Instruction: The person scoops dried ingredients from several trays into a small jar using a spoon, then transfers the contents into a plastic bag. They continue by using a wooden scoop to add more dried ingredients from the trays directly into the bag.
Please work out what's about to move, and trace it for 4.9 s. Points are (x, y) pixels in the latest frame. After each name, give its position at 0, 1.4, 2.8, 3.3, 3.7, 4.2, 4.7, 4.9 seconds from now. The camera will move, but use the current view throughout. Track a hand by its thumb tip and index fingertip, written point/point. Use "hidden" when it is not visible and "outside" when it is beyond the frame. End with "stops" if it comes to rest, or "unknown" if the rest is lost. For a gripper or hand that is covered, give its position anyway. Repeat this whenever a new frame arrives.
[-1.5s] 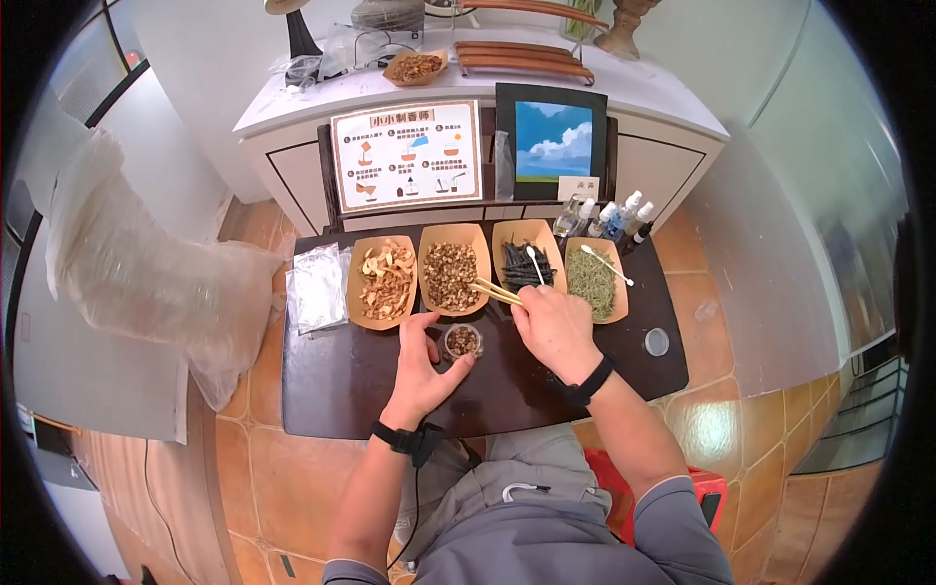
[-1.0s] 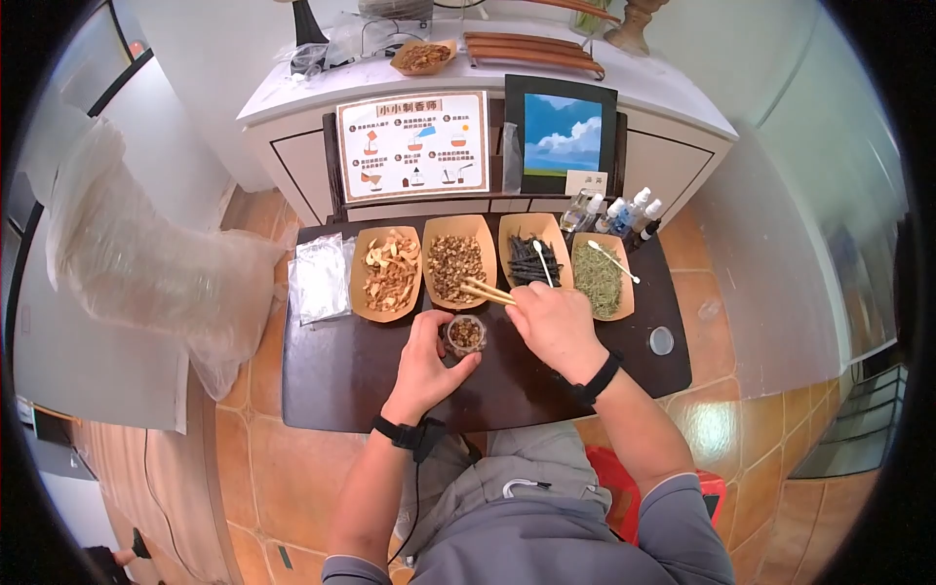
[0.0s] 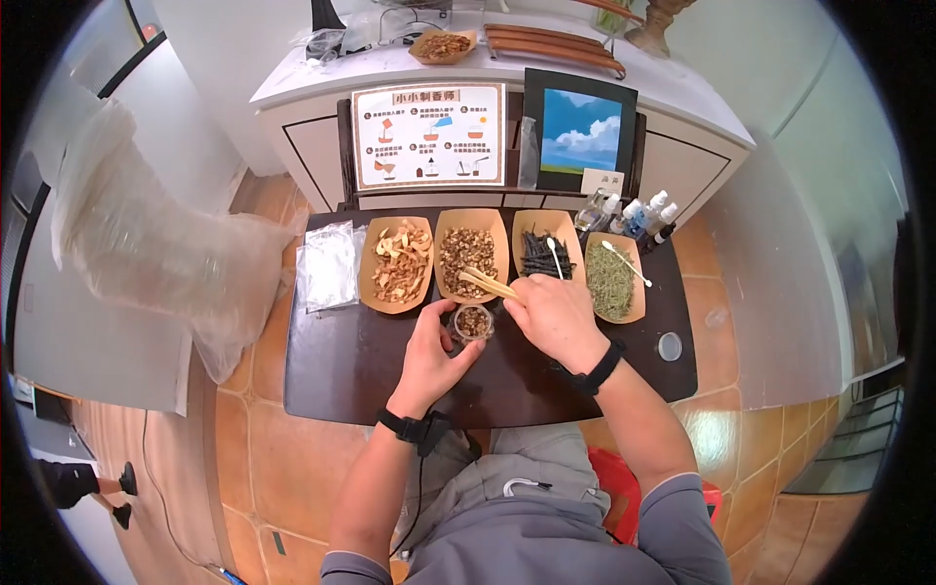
wooden tongs: (493, 285) (520, 290) (490, 282) (500, 287) (490, 284) (478, 284) (491, 282) (500, 282)
right hand: (510, 302)/(525, 302) (535, 306)/(539, 305) (506, 298)/(523, 300) (518, 299)/(537, 306) (503, 296)/(523, 303) (493, 290)/(513, 302) (503, 294)/(521, 300) (514, 294)/(532, 302)

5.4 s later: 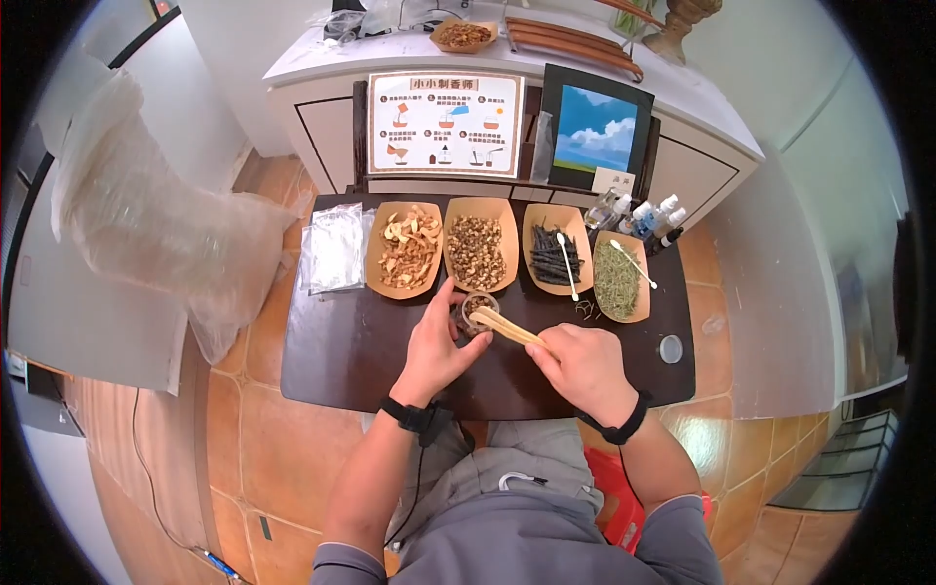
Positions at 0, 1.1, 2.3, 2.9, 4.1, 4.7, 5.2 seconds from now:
wooden tongs: (510, 329) (494, 263) (518, 302) (527, 276) (501, 272) (511, 328) (526, 283)
right hand: (531, 348)/(553, 352) (505, 276)/(523, 287) (536, 320)/(548, 323) (541, 293)/(555, 304) (515, 284)/(530, 292) (529, 350)/(543, 348) (539, 301)/(550, 310)

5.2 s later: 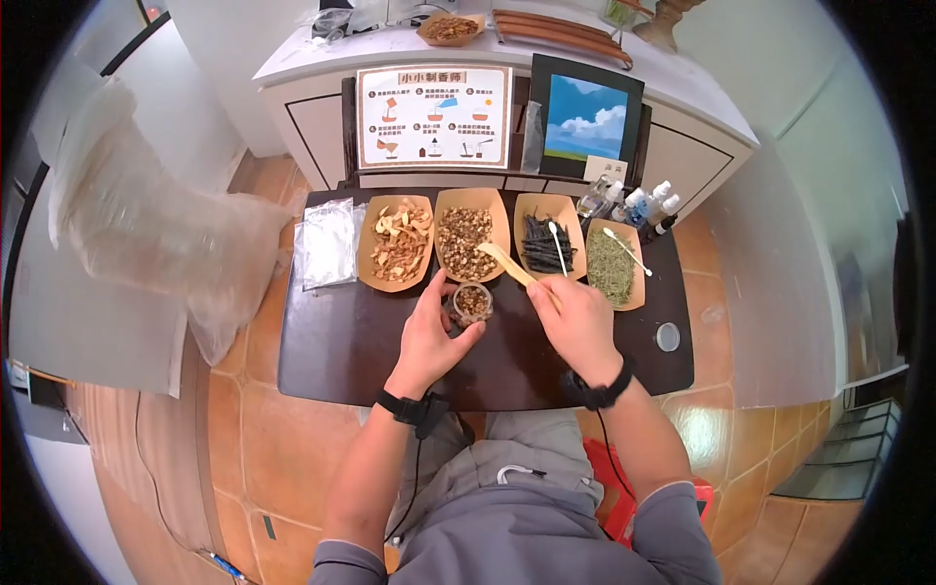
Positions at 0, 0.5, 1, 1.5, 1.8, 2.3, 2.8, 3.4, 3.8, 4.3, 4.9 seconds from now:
wooden tongs: (516, 272) (491, 258) (480, 257) (492, 253) (509, 288) (507, 297) (506, 271) (483, 260) (482, 258) (489, 253) (508, 316)
right hand: (530, 289)/(542, 299) (508, 263)/(524, 284) (498, 262)/(510, 277) (513, 261)/(521, 277) (532, 301)/(541, 311) (532, 313)/(540, 311) (520, 270)/(542, 286) (504, 262)/(517, 282) (500, 261)/(510, 278) (508, 260)/(514, 273) (526, 332)/(538, 328)

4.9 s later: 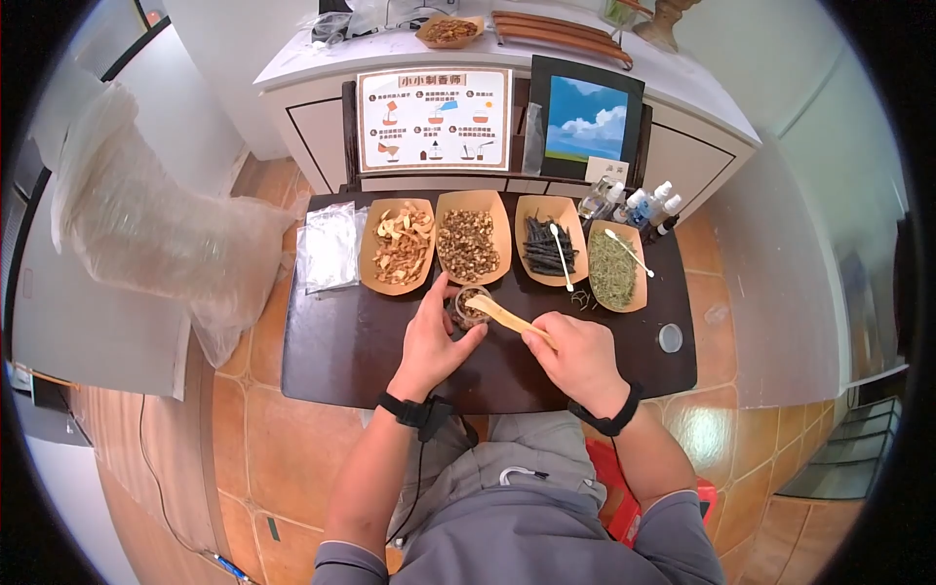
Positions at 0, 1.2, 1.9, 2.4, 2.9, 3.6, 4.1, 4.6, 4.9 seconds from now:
wooden tongs: (509, 319) (488, 257) (486, 254) (510, 288) (513, 283) (479, 256) (472, 246) (474, 235) (481, 222)
right hand: (527, 335)/(540, 331) (504, 261)/(521, 278) (506, 262)/(515, 274) (534, 299)/(543, 306) (532, 297)/(544, 295) (493, 268)/(505, 262) (485, 259)/(497, 253) (484, 248)/(496, 243) (491, 235)/(503, 233)

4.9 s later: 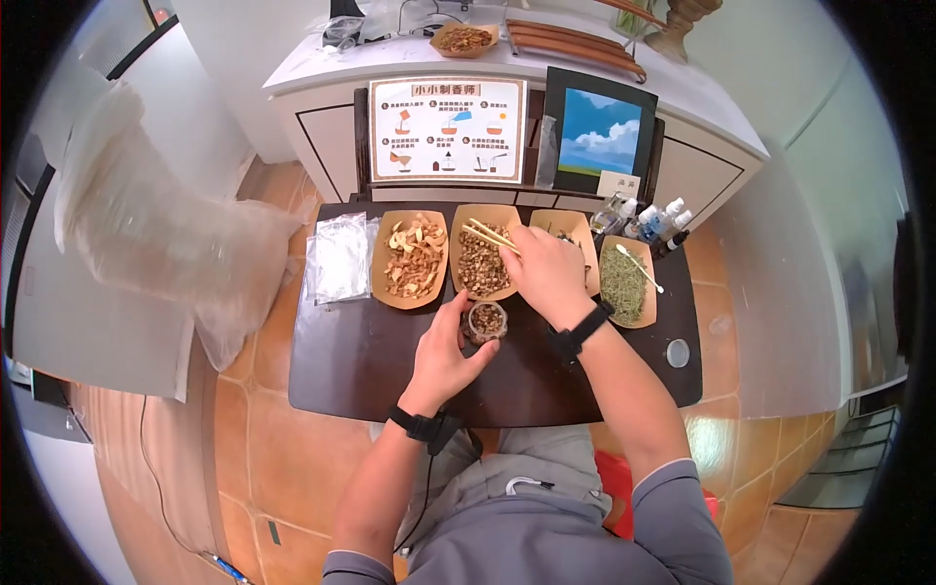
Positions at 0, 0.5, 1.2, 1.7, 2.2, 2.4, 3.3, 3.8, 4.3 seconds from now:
wooden tongs: (496, 237) (511, 240) (514, 280) (514, 280) (534, 265) (540, 255) (508, 269) (513, 261) (525, 315)
right hand: (506, 251)/(517, 249) (519, 252)/(533, 254) (530, 288)/(541, 288) (532, 294)/(537, 285) (550, 273)/(565, 281) (547, 264)/(565, 277) (523, 266)/(532, 287) (533, 264)/(540, 284) (550, 325)/(560, 331)

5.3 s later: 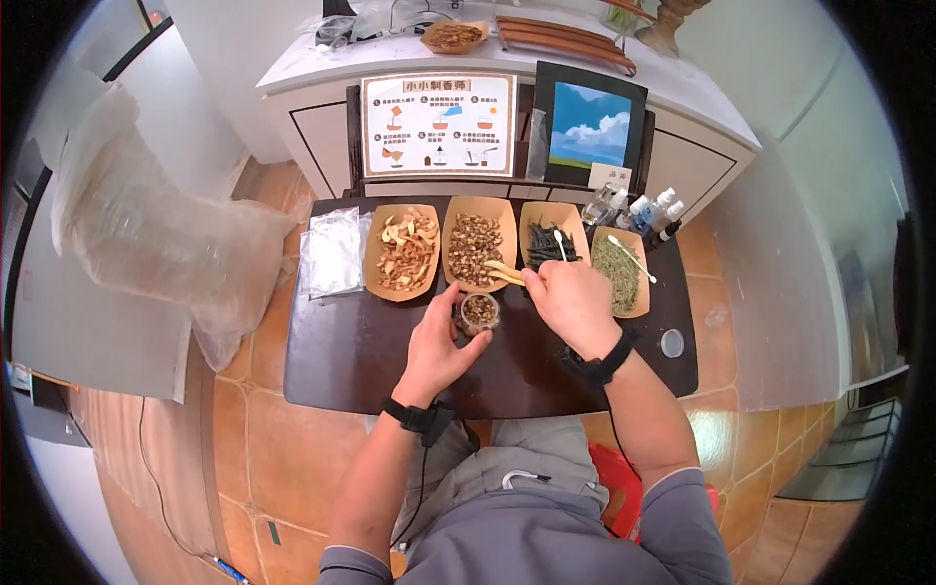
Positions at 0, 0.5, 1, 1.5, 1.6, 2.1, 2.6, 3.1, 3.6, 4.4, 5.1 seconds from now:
wooden tongs: (510, 273) (491, 267) (529, 253) (501, 261) (496, 259) (491, 260) (487, 260) (508, 275) (514, 323) (512, 245) (490, 261)
left hand: (485, 337)/(458, 283) (485, 338)/(457, 282) (485, 337)/(458, 282) (485, 337)/(457, 281) (485, 337)/(457, 281) (486, 337)/(457, 282) (485, 337)/(457, 282) (485, 337)/(458, 282) (485, 338)/(458, 282) (485, 339)/(435, 271) (485, 339)/(441, 274)
right hand: (527, 274)/(545, 291) (513, 265)/(527, 287) (542, 259)/(560, 273) (513, 266)/(531, 277) (511, 265)/(527, 278) (508, 258)/(521, 281) (503, 263)/(514, 279) (530, 285)/(540, 301) (530, 344)/(550, 339) (525, 251)/(544, 264) (508, 262)/(521, 275)

